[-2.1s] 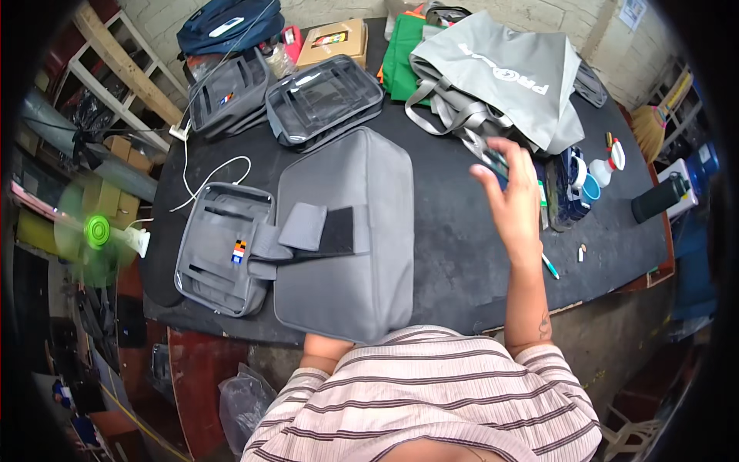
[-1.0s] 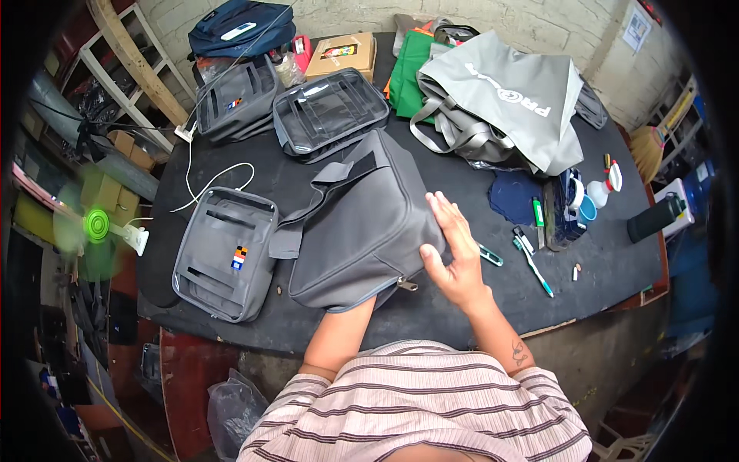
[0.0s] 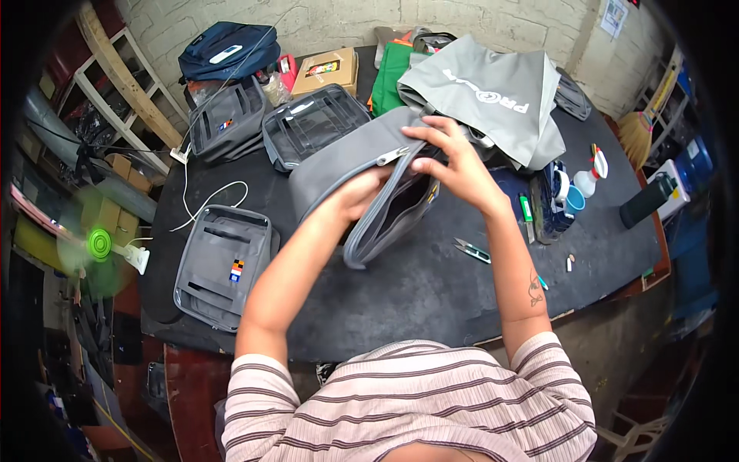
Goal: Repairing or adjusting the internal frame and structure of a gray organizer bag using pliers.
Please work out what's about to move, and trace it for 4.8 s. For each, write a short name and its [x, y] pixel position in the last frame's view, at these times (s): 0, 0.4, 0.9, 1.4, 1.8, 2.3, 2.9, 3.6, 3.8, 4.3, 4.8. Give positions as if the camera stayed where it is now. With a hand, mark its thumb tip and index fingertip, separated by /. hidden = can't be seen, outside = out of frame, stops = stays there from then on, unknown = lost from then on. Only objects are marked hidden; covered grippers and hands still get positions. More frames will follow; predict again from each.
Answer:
gray zippered organizer bag: [367, 185] [381, 182] [377, 193] [374, 184] [390, 165] [347, 199] [399, 196] [398, 185] [394, 188] [405, 186] [400, 186]
left hand: [402, 162]/[418, 165] [386, 153]/[385, 128] [401, 155]/[420, 150] [391, 148]/[394, 139] [324, 127]/[332, 120] [423, 180]/[428, 172] [355, 180]/[361, 170] [303, 183]/[311, 172] [310, 197]/[312, 189] [323, 208]/[318, 184] [340, 189]/[333, 170]
right hand: [416, 168]/[407, 131] [422, 163]/[427, 141] [425, 164]/[430, 151] [423, 155]/[429, 142] [464, 161]/[470, 160] [431, 183]/[434, 171] [460, 175]/[465, 163] [451, 180]/[451, 165] [437, 183]/[438, 169] [487, 184]/[504, 159] [459, 179]/[470, 147]

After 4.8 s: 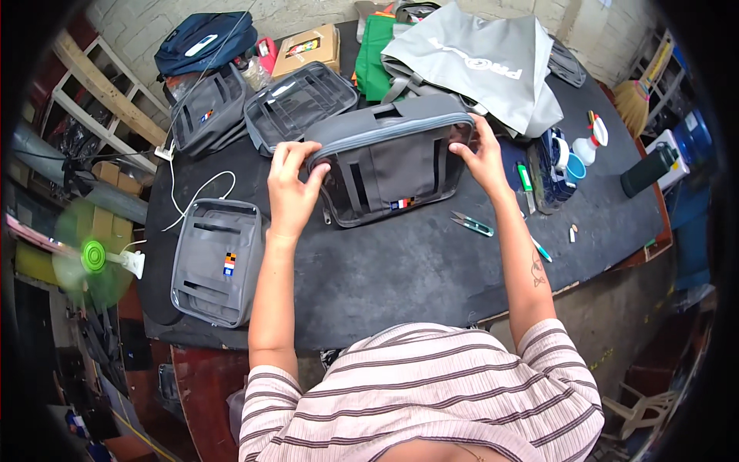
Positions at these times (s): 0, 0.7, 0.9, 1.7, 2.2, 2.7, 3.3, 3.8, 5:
gray zippered organizer bag: [390, 159] [386, 153] [382, 150] [386, 148] [387, 148] [385, 147] [391, 143] [393, 145] [398, 158]
teal thread snips: [473, 224] [473, 224] [473, 224] [473, 224] [473, 224] [453, 203] [354, 152] [345, 154] [397, 128]
left hand: [327, 168]/[316, 148] [333, 162]/[328, 151] [336, 169]/[325, 158] [320, 186]/[299, 151] [339, 198]/[328, 186] [307, 142]/[309, 132] [325, 134]/[325, 136] [327, 134]/[327, 138] [382, 137]/[384, 127]
right hand: [453, 149]/[462, 115] [447, 140]/[448, 123] [439, 141]/[431, 107] [462, 169]/[474, 153] [440, 185]/[452, 174] [464, 207]/[465, 203] [366, 160]/[375, 143] [358, 158]/[362, 147] [406, 134]/[424, 125]

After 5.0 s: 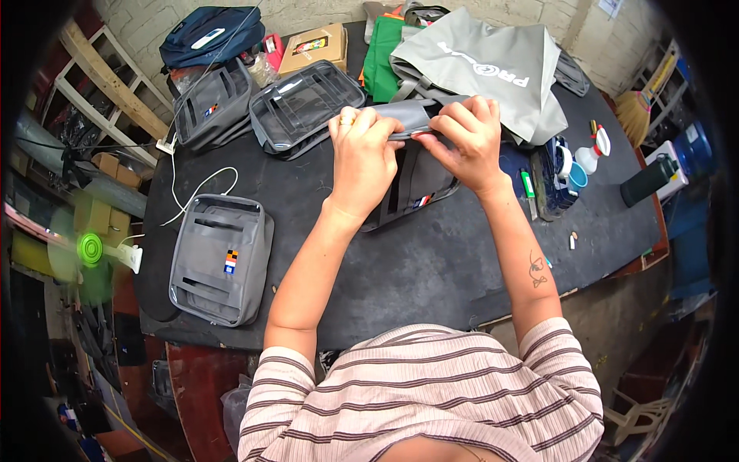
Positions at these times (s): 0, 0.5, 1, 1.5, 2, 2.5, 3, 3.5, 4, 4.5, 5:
gray zippered organizer bag: [410, 162] [417, 163] [424, 162] [430, 163] [418, 161] [423, 150] [425, 149] [426, 147] [427, 144] [424, 164] [432, 168]
teal thread snips: [423, 133] [431, 140] hidden hidden hidden [414, 160] [414, 160] [414, 159] [418, 174] [493, 126] [452, 161]
left hand: [394, 140]/[398, 130] [404, 143]/[408, 134] [410, 149]/[415, 140] [415, 160]/[423, 151] [388, 158]/[385, 149] [392, 156]/[389, 149] [395, 158]/[391, 152] [393, 161]/[389, 152] [393, 154]/[392, 144] [381, 157]/[382, 141] [394, 146]/[393, 144]
right hand: [419, 138]/[437, 131] [435, 143]/[457, 135] [440, 145]/[457, 131] [441, 159]/[450, 139] [443, 141]/[447, 106] [414, 166]/[417, 147] [415, 167]/[420, 150] [414, 165]/[418, 148] [425, 142]/[420, 130] [513, 106]/[493, 98] [433, 160]/[445, 145]

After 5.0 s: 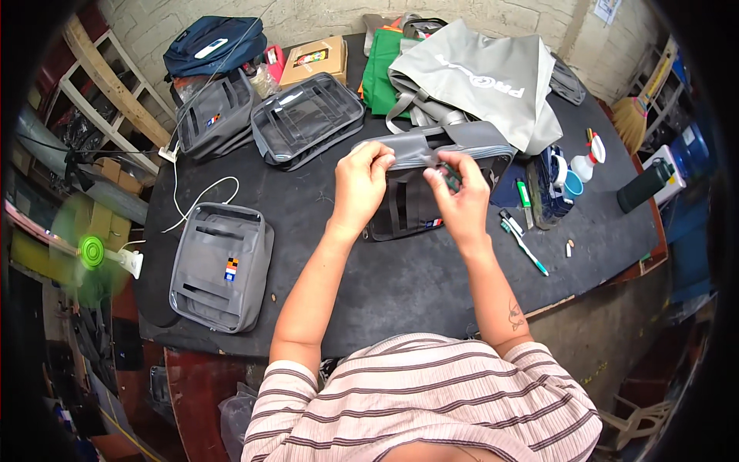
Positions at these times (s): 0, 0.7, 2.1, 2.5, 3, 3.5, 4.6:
gray zippered organizer bag: [427, 179] [427, 180] [404, 154] [399, 167] [406, 155] [404, 164] [409, 174]
teal thread snips: [446, 172] [455, 172] [410, 198] [472, 231] [482, 238] stops
left hand: [390, 158]/[389, 156] [354, 170]/[350, 142] [395, 199]/[384, 181] [343, 189]/[330, 162] [370, 131]/[362, 142] [365, 160]/[352, 177] [375, 179]/[364, 160]
right hand: [428, 171]/[440, 156] [438, 166]/[450, 158] [417, 197]/[425, 190] [467, 232]/[474, 222] [383, 232]/[371, 221] [443, 102]/[444, 99] [461, 139]/[463, 136]

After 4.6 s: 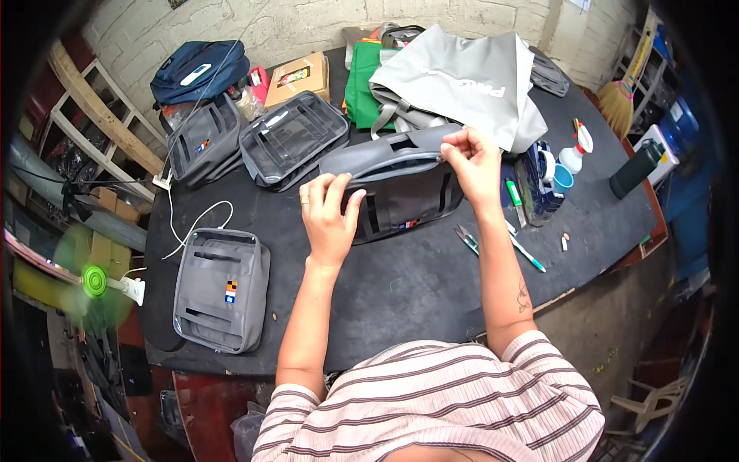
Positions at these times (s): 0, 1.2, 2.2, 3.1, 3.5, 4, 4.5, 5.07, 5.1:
gray zippered organizer bag: [395, 185] [381, 191] [392, 188] [385, 195] [394, 194] [397, 196] stops
left hand: [361, 194]/[348, 176] [425, 176]/[430, 161] [304, 182]/[306, 181] [328, 222]/[315, 217] [347, 200]/[337, 188] [339, 203]/[327, 192] [371, 212]/[380, 171] [396, 200]/[388, 163] [396, 198]/[389, 164]
right hand: [443, 145]/[445, 142] [442, 189]/[448, 175] [464, 163]/[455, 152] [423, 187]/[420, 167] [367, 195]/[375, 180] [440, 183]/[446, 167] [442, 184]/[448, 171] [431, 236]/[435, 220] [425, 238]/[430, 224]

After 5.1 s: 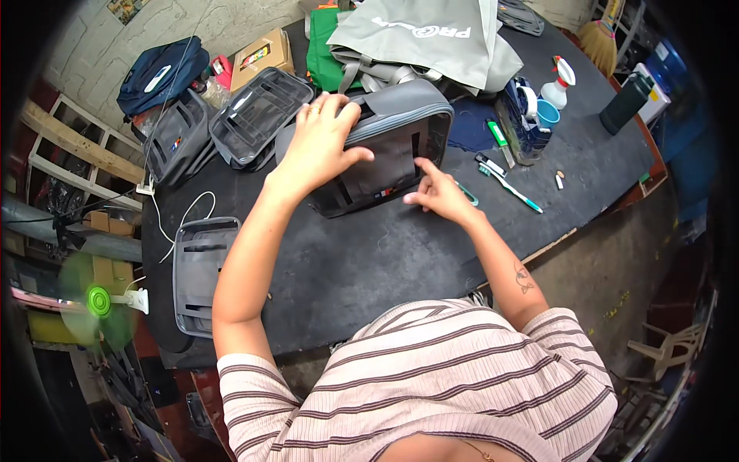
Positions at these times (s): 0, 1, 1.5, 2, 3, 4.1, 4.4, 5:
black and white lighter: [490, 164] [490, 164] [486, 162] [358, 224] [364, 209] stops
left hand: [367, 153]/[354, 119] [326, 136]/[312, 95] [307, 213]/[292, 186] [297, 211]/[296, 187] [324, 208]/[319, 194] stops
right hand: [409, 192]/[413, 177] [457, 178]/[462, 166] [494, 164]/[498, 159] [368, 225]/[374, 214] [365, 213]/[377, 202] stops

